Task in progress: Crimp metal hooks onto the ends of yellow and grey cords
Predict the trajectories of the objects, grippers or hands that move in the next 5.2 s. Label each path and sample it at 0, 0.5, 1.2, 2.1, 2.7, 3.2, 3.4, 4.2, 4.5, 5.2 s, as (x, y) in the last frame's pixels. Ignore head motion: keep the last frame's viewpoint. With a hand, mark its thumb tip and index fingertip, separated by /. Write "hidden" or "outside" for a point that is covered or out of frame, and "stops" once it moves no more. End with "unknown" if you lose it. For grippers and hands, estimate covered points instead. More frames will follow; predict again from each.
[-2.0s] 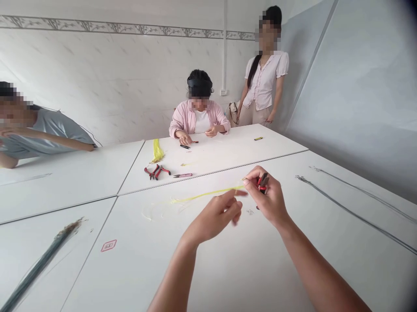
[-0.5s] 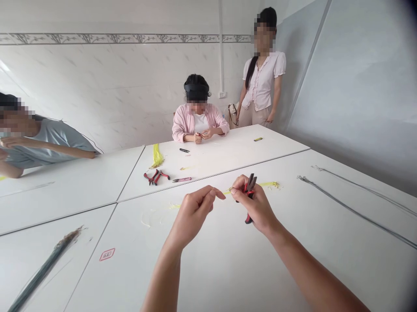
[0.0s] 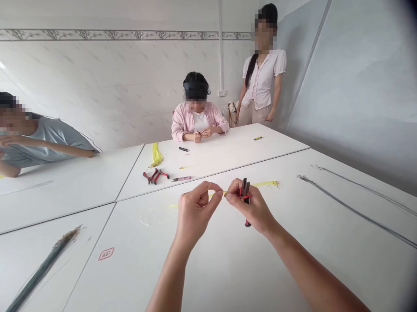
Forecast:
red-handled pliers: (245, 196) (233, 194) (225, 198) (226, 200) (224, 199) (225, 200) (226, 199) (229, 203) (229, 203) (227, 200)
thin yellow cord: (221, 192) (210, 191) (207, 191) (205, 187) (207, 192) (208, 192) (206, 188) (208, 193) (209, 193) (207, 185)
left hand: (218, 191)/(218, 198) (204, 190)/(206, 195) (208, 194)/(208, 199) (200, 187)/(204, 191) (208, 184)/(209, 195) (207, 184)/(209, 195) (210, 187)/(211, 194) (212, 191)/(211, 203) (209, 189)/(209, 197) (207, 186)/(208, 192)
right hand: (226, 193)/(235, 202) (233, 196)/(220, 184) (232, 197)/(220, 189) (231, 200)/(218, 190) (227, 201)/(217, 191) (227, 203)/(216, 192) (228, 202)/(217, 191) (227, 203)/(217, 194) (229, 203)/(217, 194) (235, 201)/(229, 210)

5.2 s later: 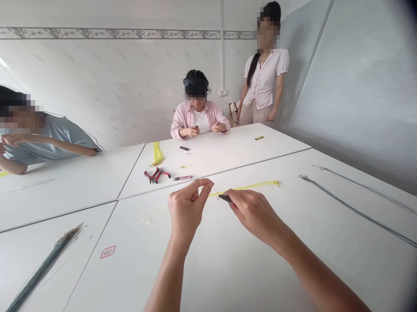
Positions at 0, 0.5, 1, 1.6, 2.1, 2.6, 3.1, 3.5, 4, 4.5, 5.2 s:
red-handled pliers: (228, 199) (234, 207) (233, 210) (231, 209) (239, 210) (233, 212) (233, 218) (231, 220) (230, 217) (227, 217) (231, 213)
thin yellow cord: (208, 184) (209, 195) (201, 198) (208, 190) (215, 193) (208, 192) (211, 197) (214, 201) (211, 196) (212, 197) (213, 199)
left hand: (208, 185)/(210, 191) (207, 191)/(207, 199) (201, 198)/(200, 205) (205, 191)/(207, 196) (212, 192)/(214, 199) (204, 192)/(207, 199) (207, 194)/(211, 202) (208, 197)/(212, 205) (202, 191)/(207, 197) (204, 191)/(208, 199) (206, 194)/(207, 202)
right hand: (236, 201)/(230, 209) (228, 208)/(225, 216) (227, 215)/(224, 226) (226, 213)/(224, 221) (233, 213)/(231, 223) (225, 213)/(226, 225) (225, 218)/(231, 231) (224, 219)/(235, 232) (224, 218)/(236, 230) (226, 219)/(237, 228) (228, 216)/(237, 225)

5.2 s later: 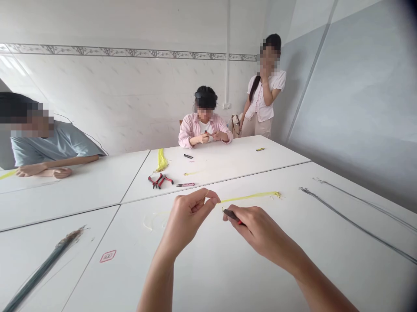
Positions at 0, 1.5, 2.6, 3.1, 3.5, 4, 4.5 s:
red-handled pliers: (235, 218) (242, 212) (248, 208) (249, 206) (248, 205) (254, 193) (268, 193)
thin yellow cord: (218, 203) (203, 185) (215, 187) (224, 196) (226, 199) (224, 192) (223, 192)
left hand: (213, 197)/(213, 206) (211, 186)/(212, 195) (220, 190)/(220, 202) (230, 202)/(230, 206) (224, 200)/(225, 206) (202, 193)/(203, 201) (182, 192)/(187, 197)
right hand: (232, 220)/(241, 229) (227, 205)/(220, 208) (230, 200)/(233, 209) (230, 201)/(237, 211) (231, 200)/(235, 207) (245, 191)/(249, 197) (265, 194)/(266, 198)

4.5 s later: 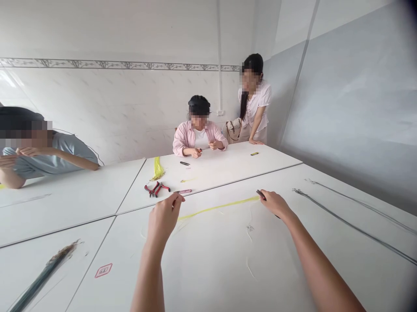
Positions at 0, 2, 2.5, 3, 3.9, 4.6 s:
red-handled pliers: (263, 197) (277, 204) (241, 229) (252, 230) (249, 230) (251, 238)
thin yellow cord: (220, 198) (254, 225) (224, 215) (235, 216) (234, 210) (243, 222)
left hand: (180, 200)/(185, 204) (229, 267)/(244, 272) (222, 211)/(226, 212) (235, 212)/(238, 215) (231, 207)/(236, 211) (236, 219)/(247, 225)
right hand: (261, 197)/(262, 201) (275, 188)/(274, 192) (222, 210)/(230, 226) (227, 216)/(244, 231) (228, 211)/(245, 228) (236, 217)/(243, 236)

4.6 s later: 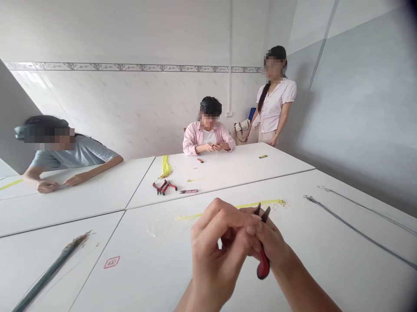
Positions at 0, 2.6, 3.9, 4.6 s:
red-handled pliers: (262, 244) (196, 301) stops
bundle of grey cords: (52, 271) hidden (36, 292) hidden
right hand: (247, 221)/(253, 241) (182, 276)/(187, 293) stops

